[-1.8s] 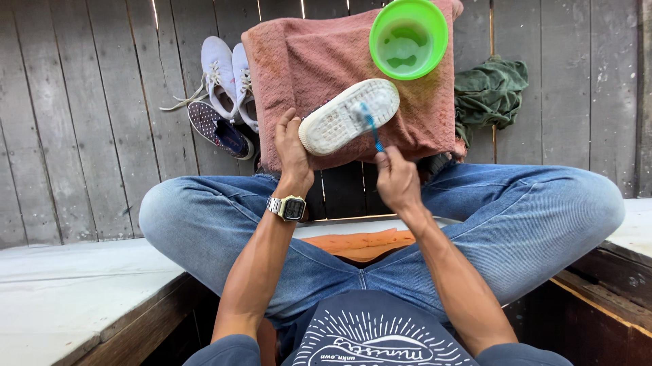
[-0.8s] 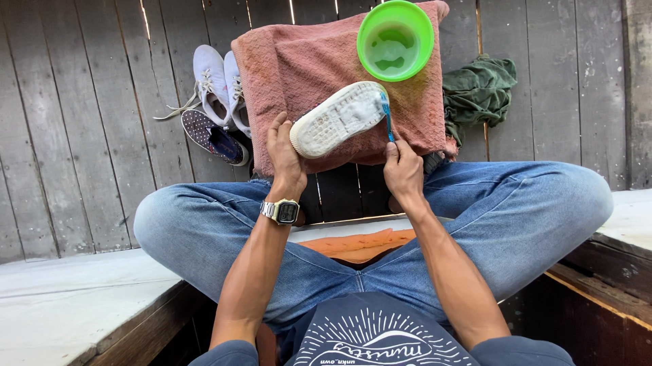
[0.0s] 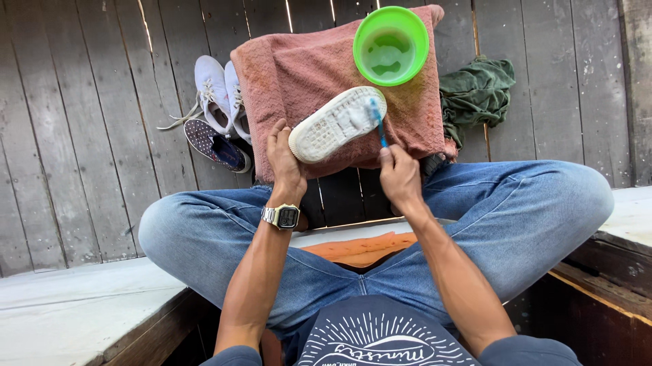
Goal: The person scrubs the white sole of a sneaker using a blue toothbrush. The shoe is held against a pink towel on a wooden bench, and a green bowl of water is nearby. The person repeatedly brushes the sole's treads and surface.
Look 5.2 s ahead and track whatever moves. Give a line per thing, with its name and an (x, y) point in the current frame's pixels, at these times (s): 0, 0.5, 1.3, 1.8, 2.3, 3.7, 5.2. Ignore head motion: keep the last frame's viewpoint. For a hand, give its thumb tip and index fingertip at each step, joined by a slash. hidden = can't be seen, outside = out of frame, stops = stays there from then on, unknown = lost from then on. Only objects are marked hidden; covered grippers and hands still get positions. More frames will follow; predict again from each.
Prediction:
blue toothbrush: (381, 128) (360, 136) (371, 135) (377, 127) (367, 131) (389, 120) (390, 123)
right hand: (386, 149)/(381, 159) (369, 160)/(365, 168) (379, 158)/(376, 168) (385, 149)/(381, 159) (376, 153)/(375, 162) (393, 141)/(391, 148) (394, 145)/(389, 157)

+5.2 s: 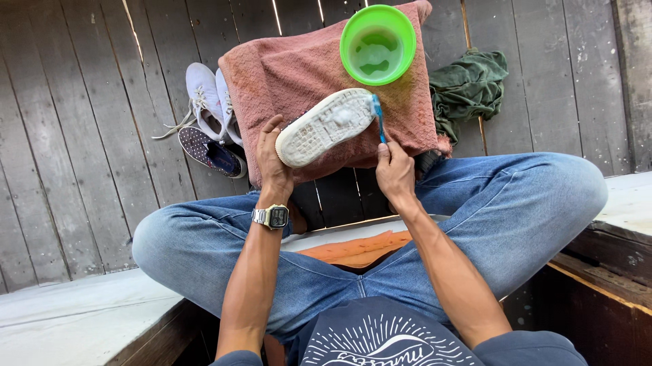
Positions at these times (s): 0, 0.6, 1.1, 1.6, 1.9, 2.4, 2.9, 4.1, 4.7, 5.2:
blue toothbrush: (380, 123) (379, 124) (370, 124) (371, 123) (368, 122) (369, 131) (346, 141) (349, 138) (334, 150) (340, 146)
right hand: (385, 145)/(381, 157) (385, 144)/(381, 160) (375, 146)/(372, 159) (378, 143)/(374, 153) (375, 144)/(372, 152) (375, 155)/(370, 164) (356, 164)/(353, 172) (360, 162)/(354, 167) (346, 170)/(344, 178) (353, 169)/(350, 178)

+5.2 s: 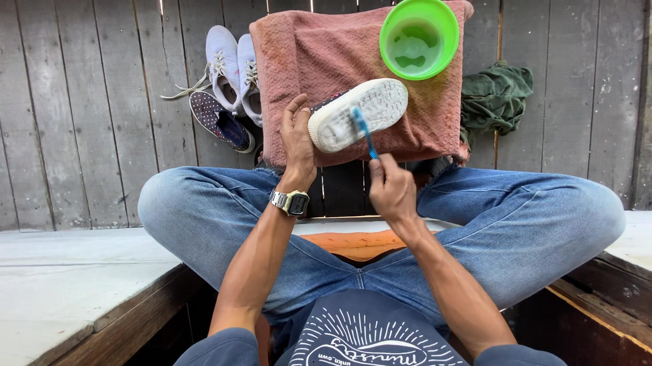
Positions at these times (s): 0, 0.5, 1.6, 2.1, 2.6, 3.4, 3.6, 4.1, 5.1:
blue toothbrush: (367, 135) (361, 139) (371, 130) (386, 121) (370, 130) (355, 149) (373, 130) (352, 149) (370, 136)
right hand: (377, 161)/(370, 170) (371, 163)/(369, 169) (378, 156)/(373, 163) (388, 148)/(377, 158) (375, 155)/(363, 164) (367, 167)/(364, 172) (381, 155)/(377, 161) (364, 170)/(359, 176) (377, 160)/(374, 167)

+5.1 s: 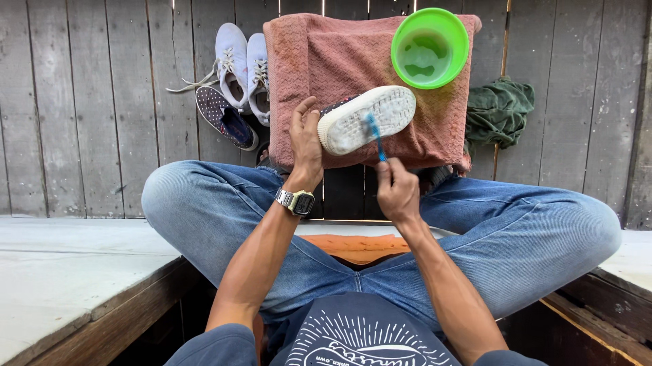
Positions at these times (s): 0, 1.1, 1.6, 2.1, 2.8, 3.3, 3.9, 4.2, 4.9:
blue toothbrush: (378, 140) (394, 135) (396, 136) (405, 128) (408, 128) (399, 131) (412, 125) (402, 124) (390, 127)
right hand: (383, 164)/(380, 171) (396, 159)/(392, 170) (400, 159)/(397, 169) (406, 154)/(402, 163) (408, 152)/(403, 164) (399, 155)/(392, 166) (413, 149)/(409, 158) (406, 149)/(405, 160) (396, 150)/(397, 159)

